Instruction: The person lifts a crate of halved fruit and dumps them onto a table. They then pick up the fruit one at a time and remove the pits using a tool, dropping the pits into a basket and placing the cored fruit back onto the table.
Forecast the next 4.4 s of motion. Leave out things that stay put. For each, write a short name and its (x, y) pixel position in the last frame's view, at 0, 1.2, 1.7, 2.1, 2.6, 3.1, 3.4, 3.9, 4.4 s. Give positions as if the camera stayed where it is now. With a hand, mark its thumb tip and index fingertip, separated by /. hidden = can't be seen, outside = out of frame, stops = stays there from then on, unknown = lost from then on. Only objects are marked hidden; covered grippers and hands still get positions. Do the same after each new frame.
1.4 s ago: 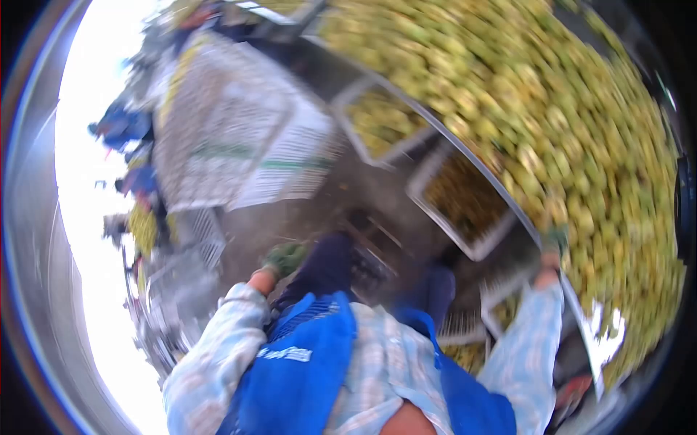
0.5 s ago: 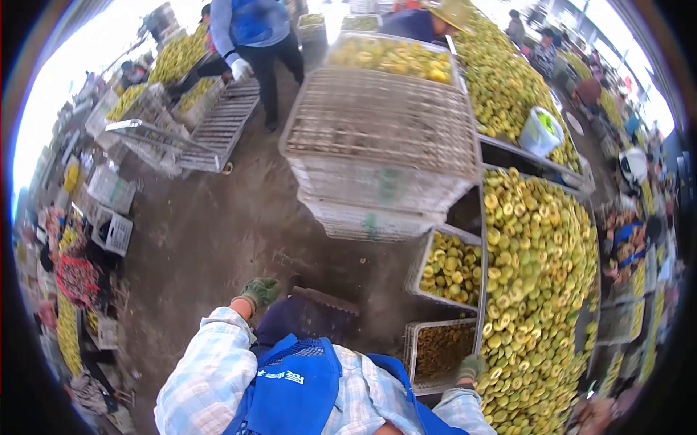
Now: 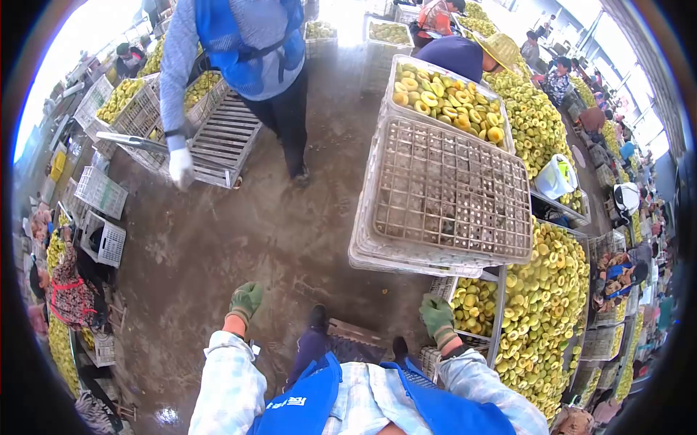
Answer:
white plastic crate: (388, 46) (388, 46) (388, 46) (388, 46) (388, 46) (388, 46) (258, 243) (269, 251) (288, 268)
left hand: (259, 287)/(259, 286) (283, 379)/(281, 378) (286, 389)/(285, 387) (276, 373)/(275, 369) (246, 338)/(246, 335) (256, 299)/(254, 303) (251, 284)/(251, 286) (241, 285)/(240, 285) (235, 272)/(237, 274)
right hand: (423, 303)/(421, 301) (362, 331)/(361, 328) (351, 326)/(353, 328) (322, 316)/(324, 318) (300, 262)/(303, 261) (283, 190)/(288, 181) (276, 189)/(280, 184) (312, 212)/(320, 209) (333, 265)/(332, 260)

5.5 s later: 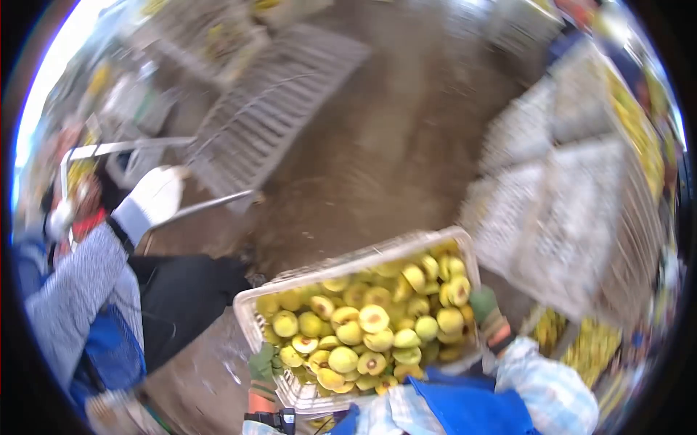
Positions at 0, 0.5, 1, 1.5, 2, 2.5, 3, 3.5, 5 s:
white plastic crate: (362, 321) (438, 386) outside hidden hidden hidden (602, 413) stops
left hand: (269, 342)/(278, 351) (190, 202)/(183, 193) (480, 403)/(458, 402) (567, 415)/(561, 412) (600, 384)/(590, 384) (622, 350)/(613, 353) (620, 341)/(609, 348) (622, 341)/(611, 343) (623, 331)/(618, 333)
right hand: (460, 298)/(461, 292) (518, 407)/(513, 401) outside outside outside outside outside outside outside

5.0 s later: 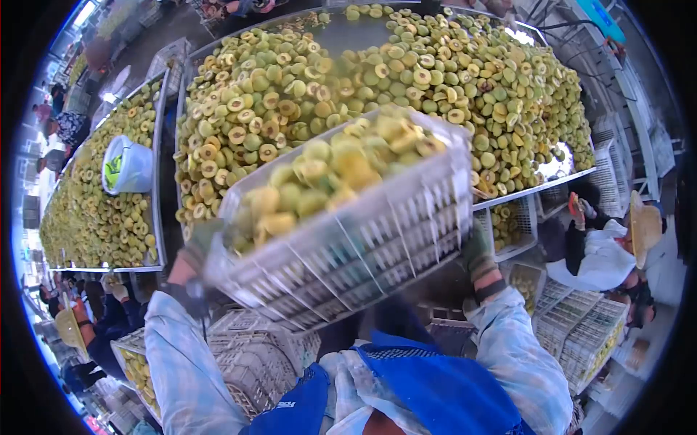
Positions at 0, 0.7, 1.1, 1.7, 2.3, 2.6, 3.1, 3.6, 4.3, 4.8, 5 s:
white plastic crate: (343, 217) (320, 193) (304, 128) (304, 127) (297, 105) (301, 97) (308, 109) (319, 110) (295, 111) (164, 278) (135, 346)
left hand: (220, 220)/(229, 226) (215, 241)/(208, 228) (185, 120)/(197, 117) (227, 170)/(214, 157) (198, 86)/(201, 94) (193, 75)/(193, 78) (188, 83)/(180, 92) (167, 77)/(157, 77) (102, 66)/(114, 61) unknown
right hand: (472, 218)/(458, 215) (472, 155)/(450, 140) (436, 50)/(419, 57) (392, 11)/(393, 15) (381, 37)/(399, 51) (404, 56)/(399, 62) (439, 76)/(431, 71) (472, 62)/(462, 56) (456, 68)/(458, 38) unknown

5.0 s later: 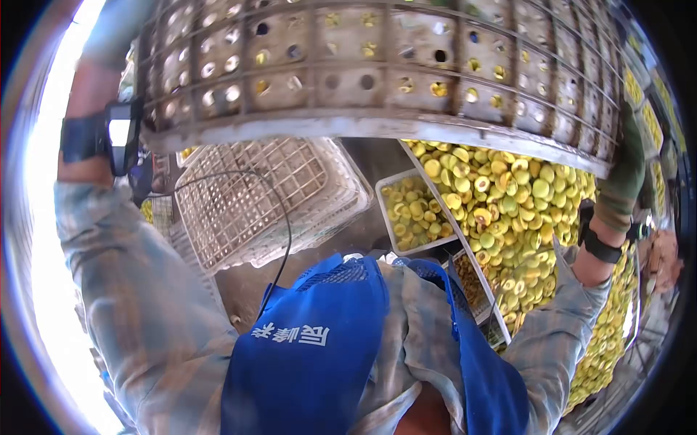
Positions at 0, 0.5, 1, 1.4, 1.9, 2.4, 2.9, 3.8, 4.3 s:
white plastic crate: (381, 71) (224, 145) (220, 165) (241, 139) stops
wooden-handled pitting knife: hidden hidden hidden (519, 321) (519, 321) (518, 328) (518, 335) (473, 346) (500, 323)
yellow-green fruit half: hidden hidden hidden hidden (508, 284) (508, 284) (508, 284) (508, 284) (505, 297)
small wooden folding stool: hidden hidden hidden hidden (381, 325) (393, 335) (405, 315) hidden hidden
left hand: outside (102, 187)/(110, 181) (109, 203)/(104, 180) (379, 225)/(390, 215) (386, 314)/(390, 309) (384, 338)/(383, 336) (394, 309)/(394, 309) (488, 297)/(493, 285) (502, 298)/(508, 291)
right hand: (628, 130)/(620, 103) (271, 45)/(264, 36) (293, 87)/(296, 74) (434, 256)/(422, 260) (508, 332)/(513, 332) (513, 325)/(521, 325) (512, 337)/(513, 337) (468, 348)/(467, 341) (495, 323)/(495, 318)

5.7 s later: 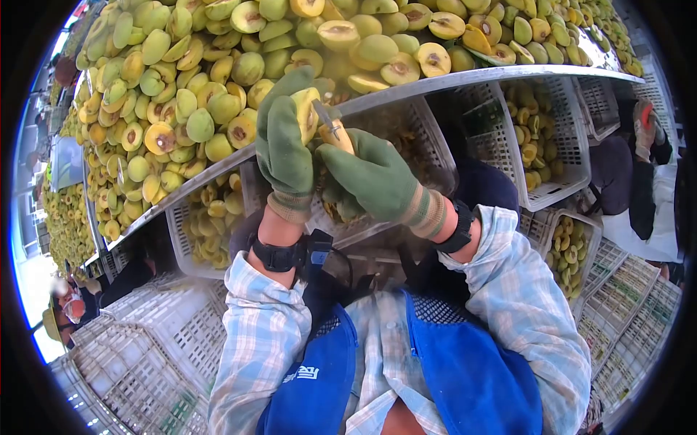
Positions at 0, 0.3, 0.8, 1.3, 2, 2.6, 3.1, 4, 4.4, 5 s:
wooden-handled pitting knife: (334, 130) (333, 140) (344, 153) (349, 231) (339, 295) (361, 330) (376, 307) (343, 207) (321, 256) (360, 314)
yellow-green fruit half: (305, 114) (312, 122) (324, 137) (326, 202) (324, 260) (341, 259) (347, 218) hidden hidden hidden
yellow-green fruit half: (261, 94) (261, 94) (261, 94) (261, 94) (261, 94) (261, 94) (261, 94) (198, 123) (193, 168) (293, 254)
left hand: (281, 104)/(302, 78) (288, 101)/(311, 86) (298, 110)/(330, 93) (309, 175)/(341, 153) (300, 239)/(341, 214) (305, 244)/(347, 199) (330, 208)/(335, 159) (206, 124)/(184, 118) (154, 183)/(194, 139) (246, 284)/(277, 207)
right hand: (324, 153)/(317, 157) (326, 162)/(324, 156) (336, 182)/(334, 186) (342, 262)/(338, 255) (327, 316)/(334, 301) (352, 336)/(352, 336) (357, 258)/(346, 295) (332, 213)/(331, 227) (315, 271)/(322, 267) (340, 332)/(337, 318)

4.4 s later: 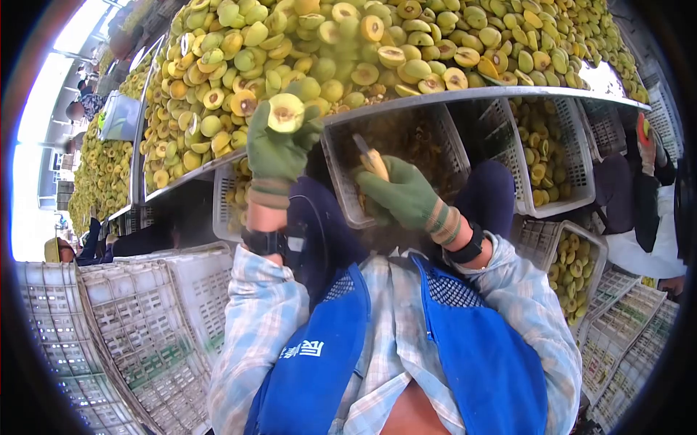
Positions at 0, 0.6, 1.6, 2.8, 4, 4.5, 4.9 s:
wooden-handled pitting knife: (372, 161) (392, 191) (376, 200) (377, 201) (368, 202) (378, 203) (386, 210)
yellow-green fruit half: (285, 113) (351, 166) (351, 178) (355, 176) (352, 177) (355, 177) (368, 180)
left hand: (265, 105)/(296, 91) (331, 149)/(355, 120) (338, 159)/(364, 138) (352, 149)/(377, 147) (346, 157)/(370, 152) (354, 149)/(380, 149) (371, 159)/(388, 158)
right hand: (365, 178)/(367, 185) (378, 210)/(373, 217) (365, 220)/(367, 213) (371, 222)/(371, 212) (363, 225)/(362, 220) (374, 230)/(369, 230) (379, 232)/(373, 240)

